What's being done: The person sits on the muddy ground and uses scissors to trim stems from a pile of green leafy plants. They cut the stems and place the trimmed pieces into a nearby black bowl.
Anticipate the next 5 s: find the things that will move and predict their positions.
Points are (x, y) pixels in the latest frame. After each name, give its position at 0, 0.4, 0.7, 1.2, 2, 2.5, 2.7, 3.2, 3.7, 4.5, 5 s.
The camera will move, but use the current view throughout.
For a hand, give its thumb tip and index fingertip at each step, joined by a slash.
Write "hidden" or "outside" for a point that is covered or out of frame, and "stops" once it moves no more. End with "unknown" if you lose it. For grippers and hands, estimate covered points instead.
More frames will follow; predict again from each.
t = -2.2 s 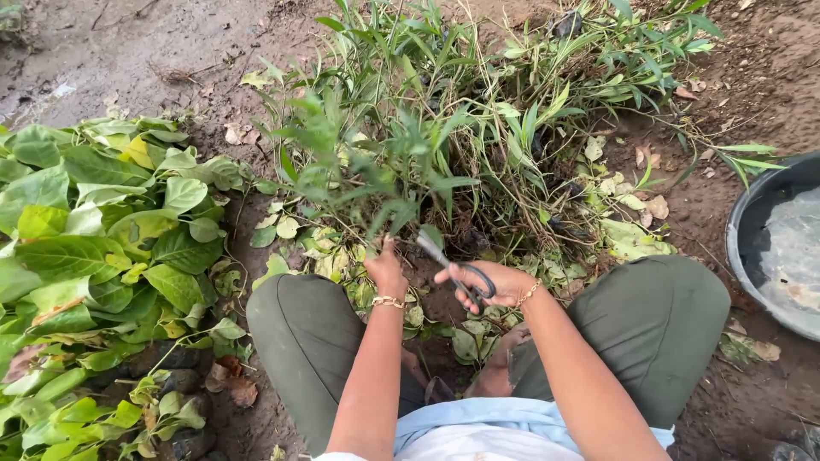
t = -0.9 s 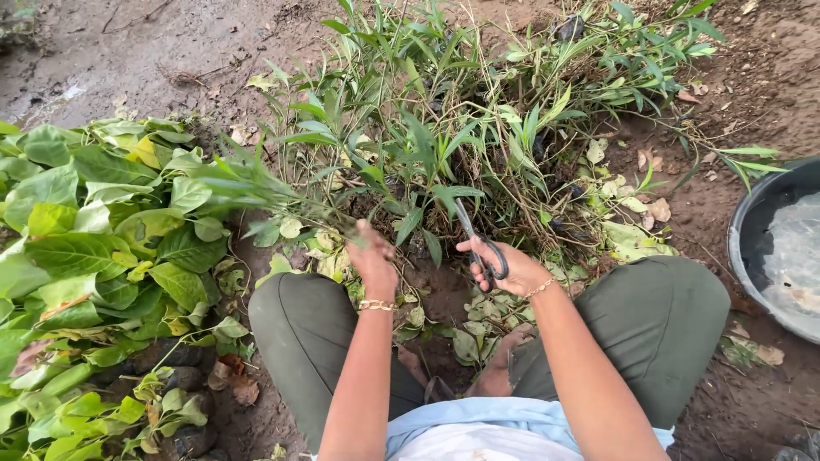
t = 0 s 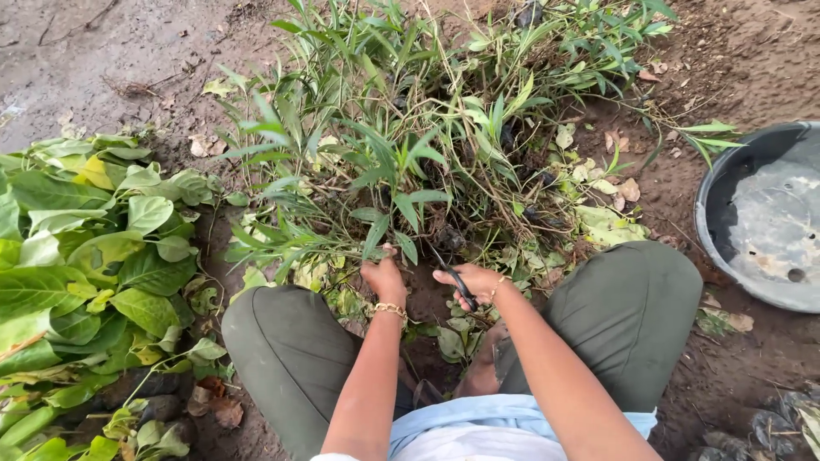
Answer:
black-handled scissors: (455, 279) (452, 276) (451, 276) (448, 275) (451, 267) (442, 287) (451, 280) (443, 272) (414, 293) (413, 286) (406, 289)
bunch of green leafy cuttings: (301, 243) (301, 258) (302, 250) (299, 241) (297, 234) (234, 193) (209, 191) (242, 191) (232, 222) (239, 239) (228, 270)
left hand: (383, 246)/(388, 250) (381, 260)/(379, 265) (383, 256)/(379, 264) (385, 259)/(381, 262) (378, 262)/(366, 255) (317, 246)/(326, 256) (287, 229)/(306, 234) (298, 228)/(315, 233) (315, 238)/(327, 227) (328, 236)/(328, 227) (325, 239)/(328, 228)
right hand: (434, 274)/(444, 282) (428, 270)/(442, 280) (427, 267)/(441, 277) (426, 268)/(436, 279) (430, 263)/(442, 269) (430, 303)/(446, 287) (435, 286)/(444, 277) (430, 289)/(429, 284) (418, 290)/(405, 309) (412, 285)/(397, 294) (403, 289)/(392, 295)

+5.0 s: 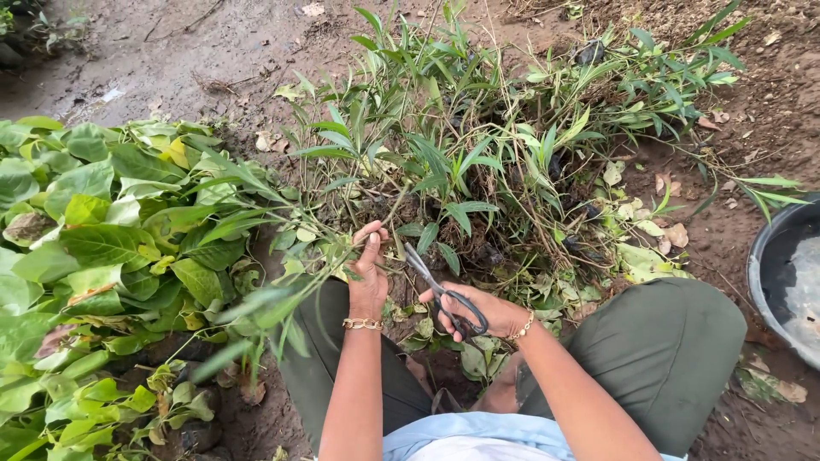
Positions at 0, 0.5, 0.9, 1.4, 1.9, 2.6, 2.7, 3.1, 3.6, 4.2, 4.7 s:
black-handled scissors: (443, 295) (451, 284) (453, 279) (445, 280) (503, 260) (496, 260) (466, 277) (461, 282) (446, 291) (444, 283) (440, 284)
bunch of green leafy cuttings: (282, 250) (303, 214) (292, 217) (362, 186) (272, 234) (328, 192) (373, 171) (331, 199) (339, 202) (231, 219) (361, 152)
left hand: (373, 235)/(377, 226) (399, 240)/(403, 233) (386, 239)/(391, 235) (417, 266)/(426, 276) (354, 238)/(360, 228) (416, 240)/(415, 230) (432, 244)/(428, 236) (394, 239)/(392, 241) (387, 248)/(395, 262) (320, 208)/(319, 222) (401, 217)/(397, 212)
right hand: (442, 293)/(428, 299) (443, 285)/(433, 285) (442, 280)/(436, 277) (426, 292)/(432, 264) (489, 262)/(491, 265) (483, 249)/(478, 253) (454, 278)/(460, 276) (448, 279)/(450, 283) (434, 285)/(439, 299) (444, 269)/(430, 288) (440, 271)/(427, 289)

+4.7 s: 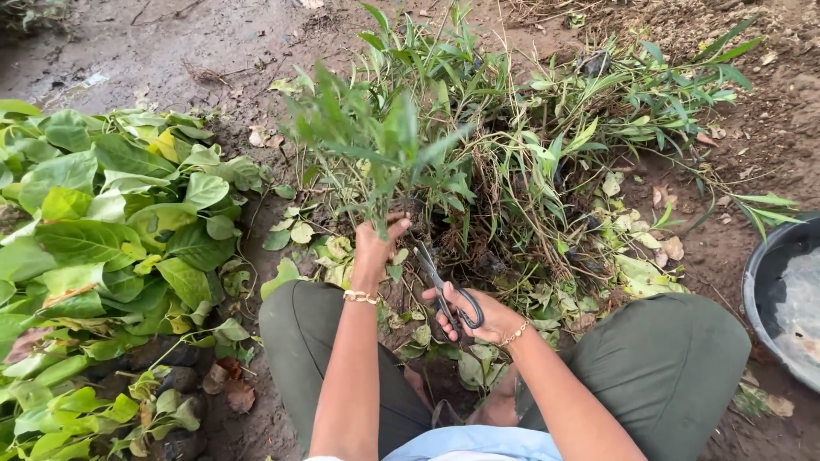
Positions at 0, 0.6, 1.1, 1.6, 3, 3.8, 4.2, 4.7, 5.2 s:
black-handled scissors: (445, 292) (443, 293) (445, 299) (467, 275) outside outside (651, 223) (451, 301) (410, 316)
bunch of green leafy cuttings: (369, 154) (366, 167) (344, 161) (398, 142) outside (773, 291) stops
left hand: (407, 222)/(402, 216) (403, 240)/(401, 235) (383, 225)/(384, 221) (421, 200)/(413, 207) (530, 275)/(525, 224) (346, 222)/(343, 231) (397, 243)/(401, 244) (344, 245)/(345, 245) (341, 243)/(352, 242)
right hand: (446, 279)/(430, 296) (442, 274)/(428, 295) (443, 285)/(433, 304) (491, 254)/(444, 275) outside outside (625, 242)/(636, 206) (446, 307)/(435, 304) (415, 292)/(398, 320)

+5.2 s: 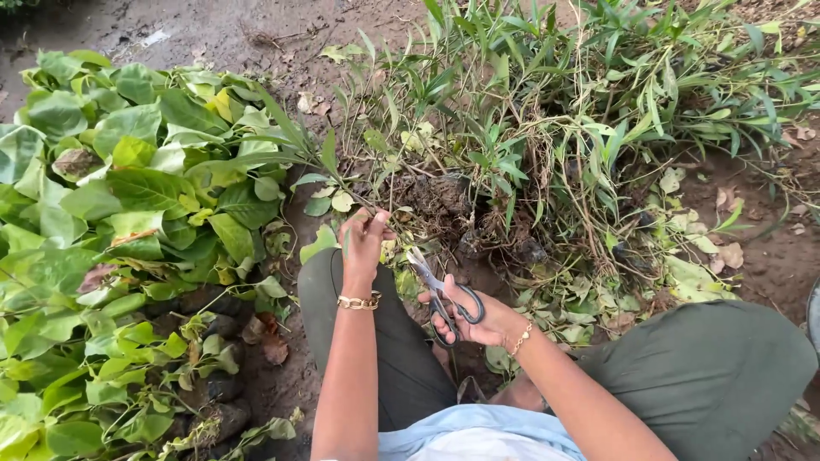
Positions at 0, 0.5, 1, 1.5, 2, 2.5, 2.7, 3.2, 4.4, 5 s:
black-handled scissors: (441, 295) (438, 285) (466, 287) (475, 278) (408, 243) (397, 241) (399, 253) (507, 257) (472, 279) (431, 276)
bunch of green leafy cuttings: (314, 156) (315, 158) (350, 70) (403, 92) (296, 123) (304, 119) (303, 128) (271, 139) (348, 98) (357, 146)
left hand: (378, 216)/(387, 215) (381, 218)/(389, 218) (374, 145)/(382, 139) (395, 147)/(393, 144) (358, 177)/(368, 176) (368, 183)/(371, 179) (362, 183)/(366, 181) (324, 193)/(328, 194) (361, 156)/(348, 164) (392, 210)/(390, 216)
right hand: (449, 271)/(427, 298) (446, 266)/(423, 290) (472, 278)/(445, 289) (486, 269)/(453, 283) (420, 220)/(388, 252) (407, 213)/(377, 245) (407, 228)/(386, 253) (504, 247)/(489, 255) (469, 283)/(454, 276) (439, 264)/(410, 283)

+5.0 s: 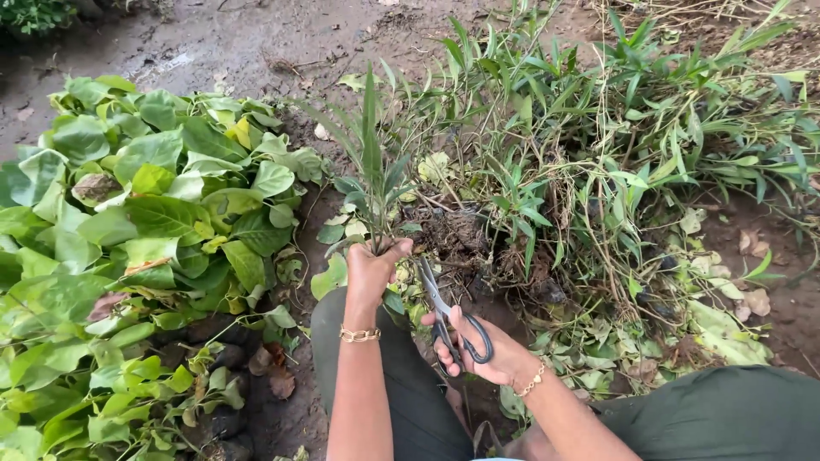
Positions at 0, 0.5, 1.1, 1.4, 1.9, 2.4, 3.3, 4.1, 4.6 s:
black-handled scissors: (447, 318) (465, 343) (513, 322) (497, 324) (505, 308) (452, 364) (458, 356) (637, 284) (609, 271)
bunch of green leafy cuttings: (372, 179) (381, 197) (279, 208) (355, 231) (352, 209) (330, 233) (295, 227) (301, 167) (324, 123)
left hand: (406, 244)/(404, 250) (421, 271)/(413, 284) (319, 227)/(326, 228) (369, 264)/(366, 269) (377, 244)/(366, 251) (369, 292)/(364, 293) (344, 279)/(347, 274) (338, 186)/(339, 190) (358, 160)/(365, 165)
right hand: (456, 306)/(424, 323) (471, 335)/(443, 350) (517, 320)/(490, 320) (499, 327)/(474, 322) (509, 306)/(484, 304) (456, 364)/(428, 375) (455, 358)/(433, 359) (628, 296)/(600, 285) (618, 291)/(581, 278)

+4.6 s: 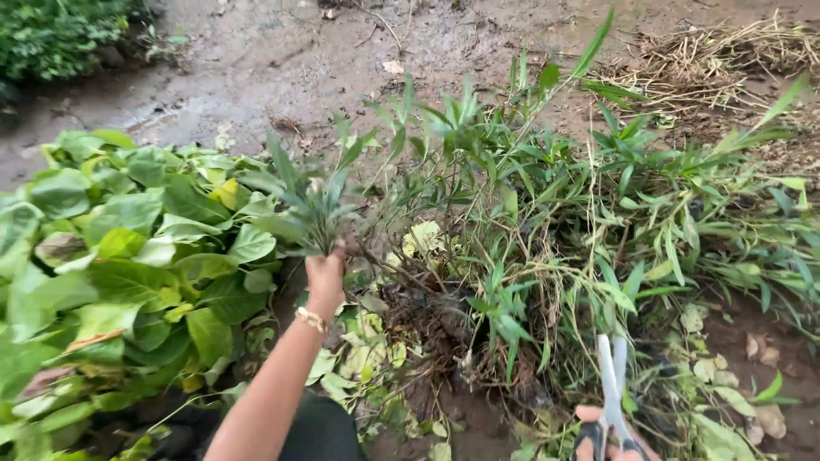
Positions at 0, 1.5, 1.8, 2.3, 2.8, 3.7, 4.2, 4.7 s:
black-handled scissors: (612, 410) outside outside outside outside outside outside outside
bunch of green leafy cuttings: (307, 205) outside outside outside outside outside outside outside
long branching leafy stem: (474, 160) outside outside outside outside outside outside outside
left hand: (341, 246)/(348, 251) outside outside outside outside outside outside outside
right hand: (623, 442)/(580, 410) outside outside outside outside outside outside outside

